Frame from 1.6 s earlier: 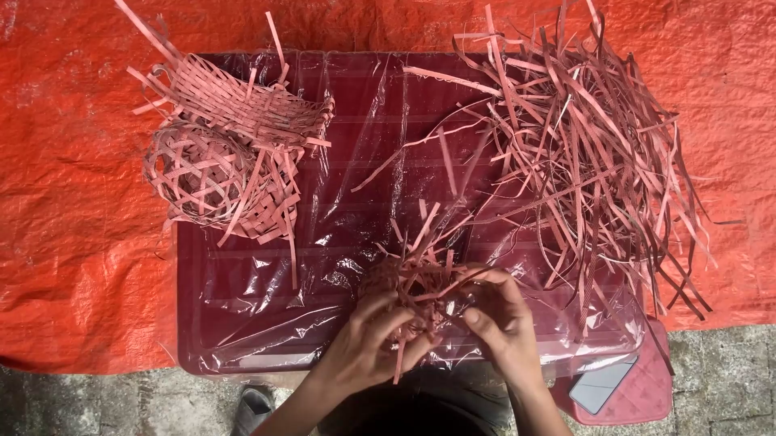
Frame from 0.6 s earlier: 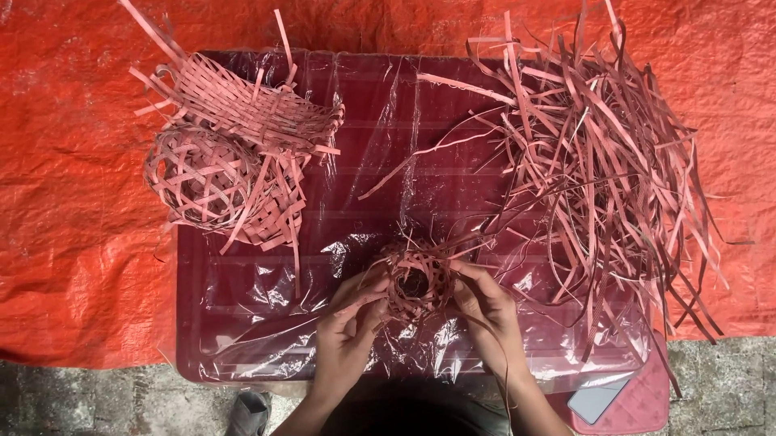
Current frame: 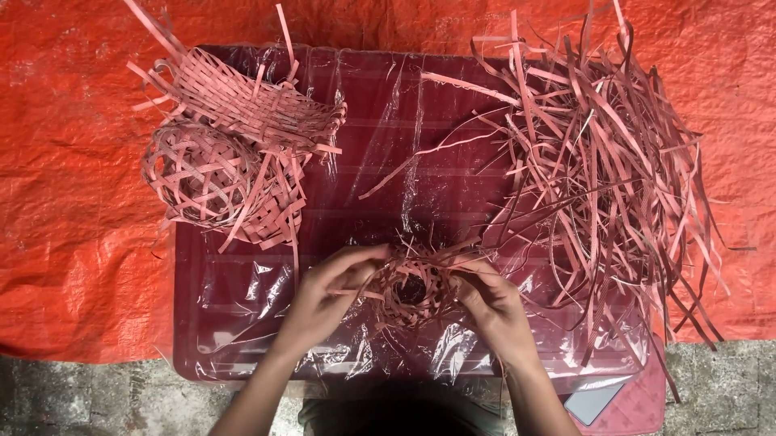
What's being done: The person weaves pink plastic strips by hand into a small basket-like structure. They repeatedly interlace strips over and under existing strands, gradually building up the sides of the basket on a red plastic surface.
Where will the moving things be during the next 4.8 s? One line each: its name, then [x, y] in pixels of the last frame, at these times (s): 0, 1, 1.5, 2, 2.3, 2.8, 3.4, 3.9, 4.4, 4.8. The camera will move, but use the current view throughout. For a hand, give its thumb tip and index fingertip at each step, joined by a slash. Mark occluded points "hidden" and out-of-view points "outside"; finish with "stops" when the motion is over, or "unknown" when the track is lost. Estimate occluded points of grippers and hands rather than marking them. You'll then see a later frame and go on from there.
small pink woven basket with loose strip ends: [411, 291] [408, 291] [409, 303] [419, 307] [436, 306] [444, 317] [461, 343] [468, 355] [474, 375] [475, 379]
left hand: [371, 285]/[383, 257] [379, 283]/[393, 262] [392, 340]/[376, 275] [408, 359]/[393, 277] [433, 373]/[406, 268] [444, 380]/[409, 271] [451, 417]/[437, 306] [458, 389]/[444, 323] [459, 391]/[432, 341] [435, 343]/[432, 339]
right hand: [462, 289]/[448, 268] [459, 294]/[454, 267] [431, 347]/[441, 276] [427, 359]/[445, 276] [434, 358]/[454, 278] [481, 337]/[476, 294] [499, 334]/[486, 308] [499, 321]/[493, 300] [508, 327]/[505, 305] [501, 357]/[501, 328]

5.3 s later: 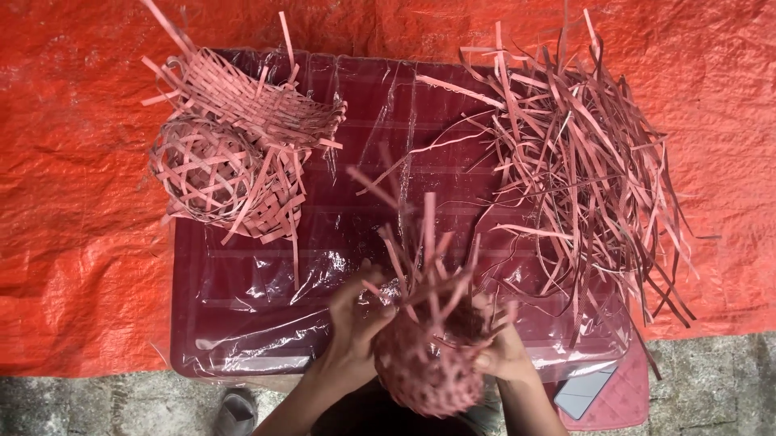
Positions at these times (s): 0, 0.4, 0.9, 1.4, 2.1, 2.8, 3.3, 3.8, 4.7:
small pink woven basket with loose strip ends: [430, 354] [420, 317] [402, 324] [396, 341] [420, 307] [432, 299] [433, 304] [441, 313] [431, 299]
left hand: [429, 341]/[388, 305] [415, 354]/[390, 276] [386, 331]/[364, 267] [370, 288]/[398, 282] [367, 282]/[371, 237] [432, 305]/[419, 282] [434, 306]/[432, 272] [415, 331]/[434, 325] [426, 332]/[408, 259]
right hand: [458, 352]/[462, 308] [434, 342]/[461, 269] [426, 362]/[448, 294] [455, 363]/[469, 289] [474, 316]/[455, 290] [461, 315]/[454, 300] [453, 341]/[458, 305] [467, 338]/[474, 304] [460, 331]/[456, 307]

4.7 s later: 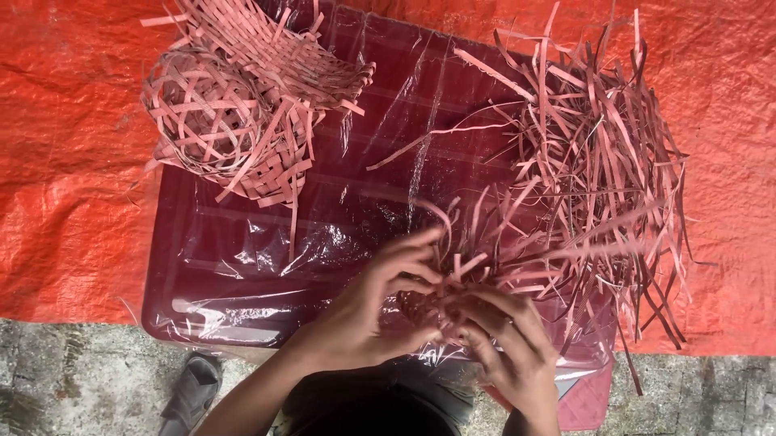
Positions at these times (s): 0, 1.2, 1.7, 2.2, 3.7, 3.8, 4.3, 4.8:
small pink woven basket with loose strip ends: [441, 297] [450, 298] [438, 289] [442, 288] stops
left hand: [434, 331]/[429, 252] [450, 354]/[451, 331] [442, 352]/[418, 336] [447, 349]/[432, 334] [439, 331]/[451, 312] [441, 332]/[452, 315] [437, 329]/[445, 316] [438, 329]/[441, 311]
right hand: [464, 332]/[464, 307] [478, 341]/[487, 333] [460, 331]/[469, 327] [465, 332]/[473, 326] [486, 330]/[498, 321] [482, 328]/[493, 316] [475, 328]/[481, 327] [477, 332]/[474, 321]

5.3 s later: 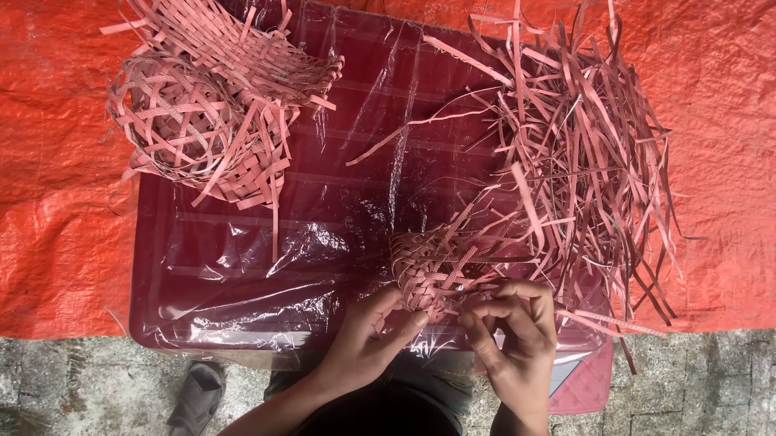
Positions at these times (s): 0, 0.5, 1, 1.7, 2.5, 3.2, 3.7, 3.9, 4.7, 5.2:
small pink woven basket with loose strip ends: [432, 274] [429, 272] [428, 272] [424, 268] [432, 261] [430, 274] [423, 284] [424, 284] [422, 294] [452, 316]
left hand: [423, 321]/[416, 331] [424, 323]/[422, 316] [426, 323]/[426, 319] [424, 324]/[417, 320] [430, 316]/[428, 309] [429, 314]/[431, 291] [422, 305]/[395, 339] [420, 304]/[398, 337] [408, 314]/[391, 338] [428, 330]/[444, 308]
right hand: [465, 317]/[471, 311] [449, 315]/[454, 305] [452, 312]/[456, 308] [442, 311]/[447, 303] [440, 314]/[489, 286] [463, 300]/[465, 297] [453, 306]/[460, 312] [452, 307]/[462, 316] [458, 314]/[450, 299] [471, 316]/[474, 331]

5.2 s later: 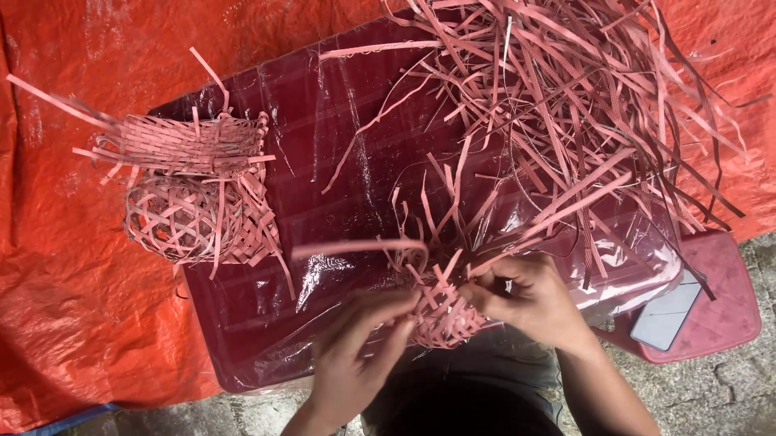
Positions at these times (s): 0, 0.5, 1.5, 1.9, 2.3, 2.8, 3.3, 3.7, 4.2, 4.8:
left hand: [410, 325]/[411, 302] [420, 309]/[395, 289] [408, 313]/[421, 291] [402, 317]/[422, 305] [410, 314]/[426, 305] [406, 323]/[430, 309] [429, 324]/[429, 306] [428, 316]/[422, 304] [430, 315]/[441, 272] [421, 324]/[421, 277]
right hand: [468, 295]/[480, 308] [457, 303]/[449, 293] [441, 314]/[432, 287] [451, 328]/[441, 298] [452, 328]/[443, 304] [449, 319]/[442, 308] [448, 318]/[440, 299] [456, 316]/[452, 304] [455, 305]/[456, 305] [459, 307]/[470, 320]

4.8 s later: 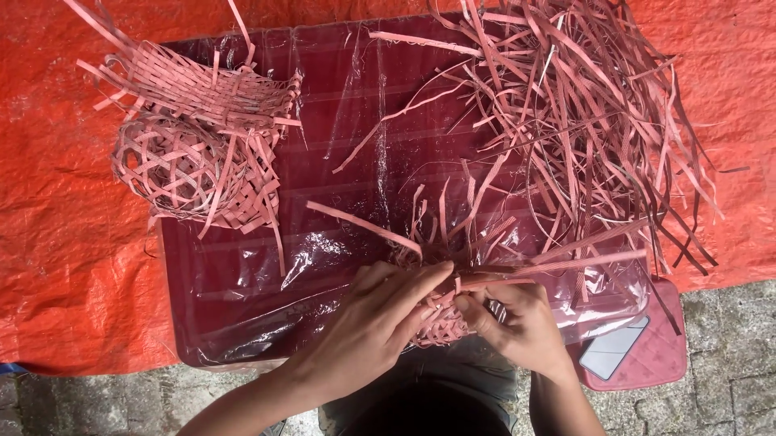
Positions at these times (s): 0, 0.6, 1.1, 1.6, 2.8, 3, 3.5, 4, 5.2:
small pink woven basket with loose strip ends: [436, 303] [430, 311] [429, 311] [438, 264] [403, 273] [413, 289] [412, 292] [415, 289] [419, 294]
left hand: [426, 318]/[442, 270] [392, 313]/[442, 296] [410, 314]/[441, 303] [371, 296]/[359, 262] [428, 318]/[410, 288] [417, 313]/[389, 344] [420, 316]/[397, 358] [429, 324]/[437, 328] [439, 336]/[432, 354]
right hand: [461, 307]/[468, 322] [456, 317]/[451, 313] [453, 315]/[447, 308] [494, 288]/[491, 285] [444, 295]/[444, 278] [449, 297]/[449, 279] [453, 297]/[459, 290] [473, 293]/[476, 303] [452, 297]/[451, 290]

